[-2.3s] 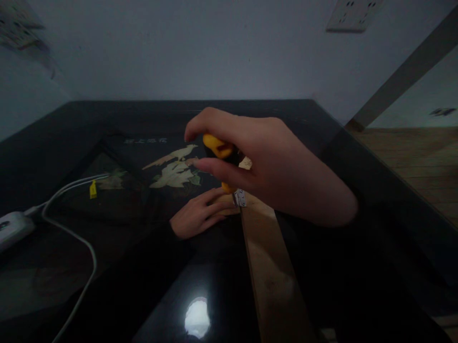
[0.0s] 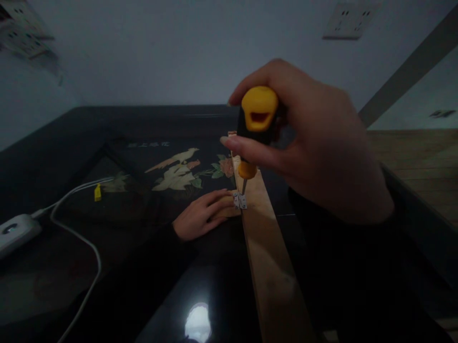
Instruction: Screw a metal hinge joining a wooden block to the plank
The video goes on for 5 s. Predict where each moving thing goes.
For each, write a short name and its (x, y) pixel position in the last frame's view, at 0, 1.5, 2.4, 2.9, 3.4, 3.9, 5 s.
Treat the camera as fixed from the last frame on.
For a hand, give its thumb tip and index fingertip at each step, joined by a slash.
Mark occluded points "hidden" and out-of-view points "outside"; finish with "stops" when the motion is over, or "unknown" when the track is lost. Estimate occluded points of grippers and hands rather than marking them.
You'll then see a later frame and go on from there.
yellow and black screwdriver: (253, 141) (354, 216) (348, 218) (346, 214) (360, 220) stops
long wooden plank: (263, 238) (263, 238) (263, 238) (263, 238) (269, 240) (273, 231) (309, 209)
small wooden block: (228, 206) (228, 206) (228, 206) (228, 206) (228, 206) (232, 203) (269, 186)
metal hinge: (240, 201) (240, 201) (240, 201) (240, 201) (240, 201) (246, 197) (282, 182)
left hand: (224, 218)/(236, 204) (224, 213)/(231, 202) (228, 221)/(241, 213) (241, 260)/(254, 253) (260, 272)/(250, 228) (280, 268)/(261, 221) (313, 239)/(303, 202)
right hand: (220, 143)/(234, 104) (350, 230)/(346, 212) (343, 229)/(345, 209) (346, 227)/(341, 210) (302, 264)/(293, 228) (292, 264)/(283, 229) (336, 231)/(324, 206)

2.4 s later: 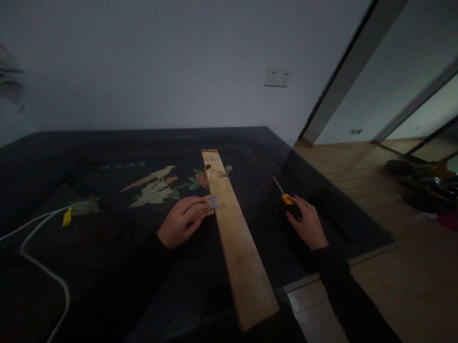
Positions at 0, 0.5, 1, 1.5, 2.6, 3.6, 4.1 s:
yellow and black screwdriver: (291, 204) (289, 201) (291, 200) (291, 200) (291, 200) (284, 194) (286, 194)
long wooden plank: (232, 224) (232, 224) (234, 224) (236, 218) (262, 199) stops
small wooden block: (205, 208) (205, 208) (205, 208) (206, 204) (234, 188) stops
metal hinge: (213, 202) (213, 202) (213, 202) (217, 198) (244, 184) stops
left hand: (202, 215)/(211, 207) (212, 240)/(222, 234) (226, 244)/(219, 219) (239, 239)/(228, 212) (265, 220)/(258, 195) (278, 246)/(276, 213) (290, 285)/(287, 237)
right hand: (288, 212)/(288, 198) (289, 210)/(286, 200) (255, 234)/(251, 214) (249, 236)/(245, 216) (276, 209)/(271, 196) (285, 205)/(280, 191) (278, 212)/(270, 200)

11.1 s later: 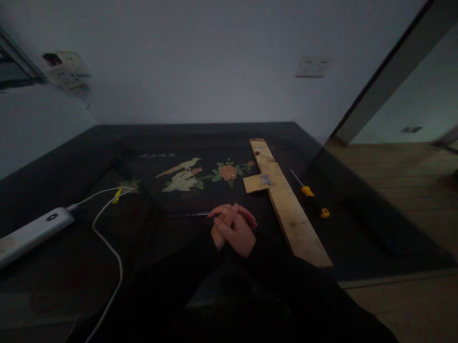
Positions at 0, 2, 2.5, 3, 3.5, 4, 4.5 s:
right hand: (215, 221)/(208, 218) (221, 208)/(228, 186) (168, 281)/(178, 286) (159, 339)/outside (259, 195)/(256, 201) unknown

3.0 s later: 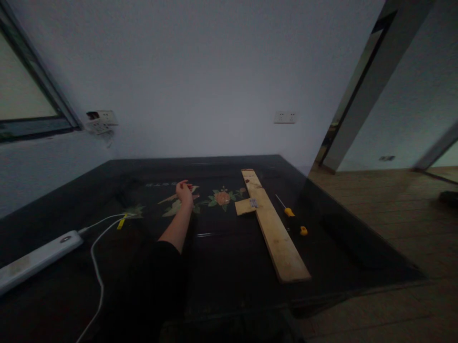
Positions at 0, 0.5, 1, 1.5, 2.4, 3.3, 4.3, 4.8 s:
long wooden plank: (269, 218) (269, 218) (269, 218) (269, 218) (269, 221) (248, 234) (243, 232) (243, 232)
small wooden block: (245, 207) (245, 207) (245, 207) (245, 207) (246, 206) (221, 221) stops
metal hinge: (253, 203) (253, 203) (253, 203) (253, 203) (254, 203) (229, 216) stops
left hand: (190, 178)/(190, 178) (243, 205)/(247, 204) (314, 293)/(312, 296) (322, 335)/(317, 336) (251, 212)/(250, 198) (223, 229)/(225, 210) stops
right hand: (156, 336)/outside (241, 212)/(240, 218) unknown

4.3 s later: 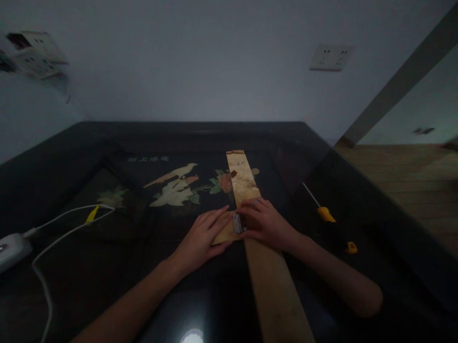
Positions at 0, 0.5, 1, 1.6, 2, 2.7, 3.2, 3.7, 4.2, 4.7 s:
small wooden block: (227, 232) (227, 231) (227, 230) (227, 230) (226, 229) (225, 229) (226, 230) (226, 230) (227, 231) (236, 249)
metal hinge: (238, 223) (238, 223) (238, 222) (238, 223) (239, 223) (240, 223) (240, 223) (241, 223) (242, 222) (255, 242)
left hand: (228, 241)/(235, 215) (230, 241)/(236, 215) (230, 240)/(237, 216) (231, 242)/(236, 215) (229, 241)/(236, 215) (229, 239)/(237, 217) (229, 240)/(237, 217) (229, 239)/(236, 216) (231, 242)/(238, 215) (241, 263)/(250, 230)
right hand: (240, 236)/(235, 212) (241, 233)/(238, 212) (241, 232)/(238, 214) (239, 234)/(238, 214) (245, 233)/(239, 214) (244, 232)/(241, 215) (244, 234)/(240, 215) (243, 232)/(240, 216) (245, 235)/(242, 216) (253, 247)/(254, 232)

